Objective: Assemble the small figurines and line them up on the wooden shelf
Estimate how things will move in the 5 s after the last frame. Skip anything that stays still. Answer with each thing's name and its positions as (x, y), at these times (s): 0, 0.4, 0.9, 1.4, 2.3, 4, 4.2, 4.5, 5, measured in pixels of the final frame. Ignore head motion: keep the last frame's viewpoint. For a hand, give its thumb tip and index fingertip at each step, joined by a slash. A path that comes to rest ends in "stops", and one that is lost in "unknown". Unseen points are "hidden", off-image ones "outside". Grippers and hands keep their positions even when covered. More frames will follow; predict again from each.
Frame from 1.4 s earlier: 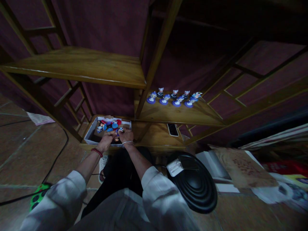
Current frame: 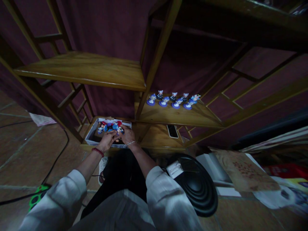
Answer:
right hand: (120, 132)/(120, 126) (120, 132)/(120, 127) (119, 131)/(119, 126) (120, 134)/(120, 129) (120, 134)/(121, 131) stops

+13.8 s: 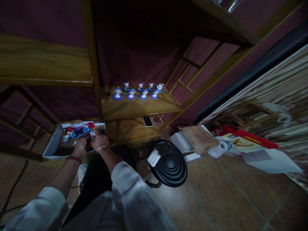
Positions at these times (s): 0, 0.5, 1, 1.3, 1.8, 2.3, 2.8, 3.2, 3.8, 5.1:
right hand: (92, 137)/(95, 132) (92, 137)/(95, 132) (93, 137)/(94, 130) (94, 135)/(95, 130) (94, 133)/(95, 130) (96, 132)/(96, 129) (96, 132)/(96, 129) (95, 131)/(96, 129) (93, 133)/(94, 129) (94, 135)/(93, 131)

